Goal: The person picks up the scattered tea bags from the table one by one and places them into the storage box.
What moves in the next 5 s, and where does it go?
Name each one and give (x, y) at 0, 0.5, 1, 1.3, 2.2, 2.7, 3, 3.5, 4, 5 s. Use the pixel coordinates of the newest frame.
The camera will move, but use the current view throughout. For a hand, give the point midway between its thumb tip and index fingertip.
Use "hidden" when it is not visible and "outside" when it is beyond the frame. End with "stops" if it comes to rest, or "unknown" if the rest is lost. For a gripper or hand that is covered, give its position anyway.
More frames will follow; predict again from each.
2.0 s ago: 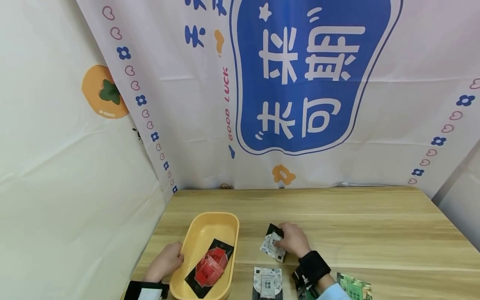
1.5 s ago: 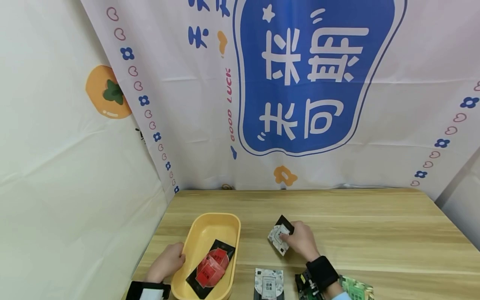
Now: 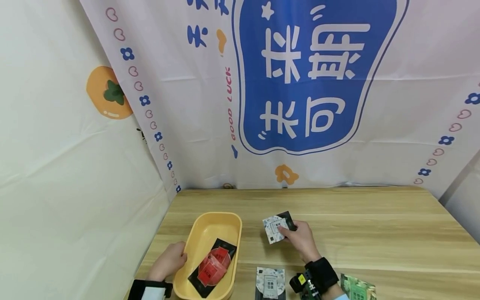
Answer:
white and black tea bag: (279, 227) (276, 228) (272, 230) (270, 230) (262, 231) (260, 232) (259, 232) (257, 233) (254, 232) (247, 233)
right hand: (273, 228) (269, 229) (267, 230) (264, 231) (259, 232) (256, 232) (255, 232) (253, 233) (251, 233) (244, 233)

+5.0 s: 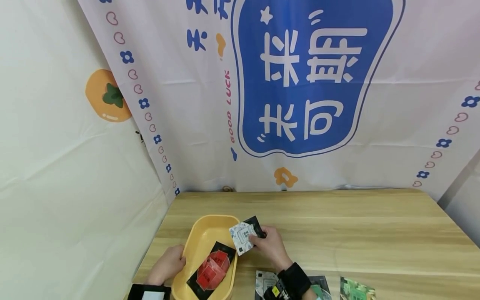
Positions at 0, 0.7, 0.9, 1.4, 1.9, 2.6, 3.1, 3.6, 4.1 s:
white and black tea bag: (246, 236) (239, 239) (238, 239) (232, 241) (230, 243) (227, 245) (220, 251) (221, 259) (221, 259)
right hand: (243, 236) (235, 238) (234, 238) (230, 241) (228, 243) (223, 245) (218, 245) (225, 236) (246, 235)

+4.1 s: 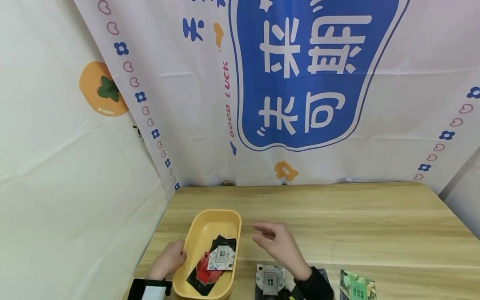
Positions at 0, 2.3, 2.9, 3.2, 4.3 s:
light green tea bag: (358, 287) (352, 276) (346, 255) (343, 252) (333, 249)
right hand: (246, 230) (348, 273) (347, 254) (345, 251) (334, 247)

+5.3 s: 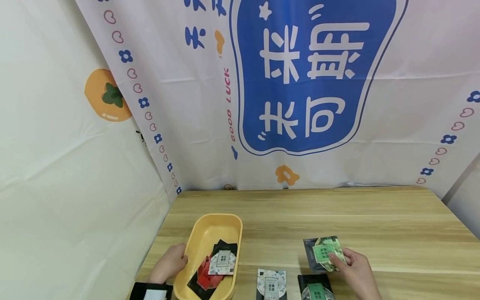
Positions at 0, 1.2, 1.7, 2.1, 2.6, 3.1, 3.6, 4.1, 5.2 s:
light green tea bag: (325, 253) (314, 253) (311, 252) (306, 252) (304, 249) (302, 247) (297, 245) (292, 245) (281, 241)
right hand: (325, 251) (315, 251) (312, 250) (307, 250) (303, 247) (302, 244) (296, 242) (292, 243) (281, 240)

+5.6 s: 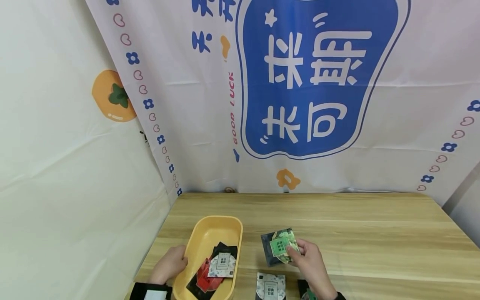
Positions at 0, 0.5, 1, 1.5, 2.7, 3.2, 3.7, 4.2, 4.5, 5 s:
light green tea bag: (280, 247) (275, 246) (271, 246) (268, 245) (257, 243) (252, 244) (247, 245) (241, 245) (238, 247) (235, 249)
right hand: (280, 243) (275, 242) (271, 242) (268, 242) (258, 241) (254, 242) (248, 244) (243, 244) (241, 244) (238, 246)

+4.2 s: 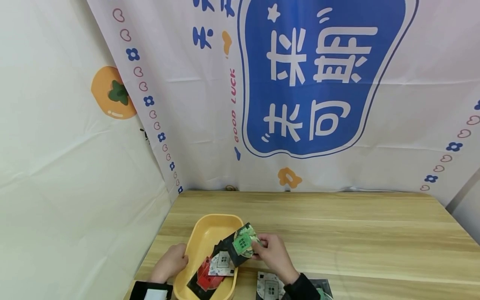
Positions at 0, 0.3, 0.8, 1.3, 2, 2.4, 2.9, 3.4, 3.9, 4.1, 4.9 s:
light green tea bag: (241, 244) (239, 245) (236, 248) (230, 250) (211, 254) stops
dark tea bag with green label: (321, 289) (321, 289) (321, 289) (321, 289) (321, 289) (321, 289) (321, 289) (317, 289) (317, 290) (318, 288) (321, 263)
right hand: (244, 243) (242, 243) (238, 245) (233, 245) (247, 237) (265, 241) (299, 273) (304, 286) (305, 294) (305, 292) (310, 261)

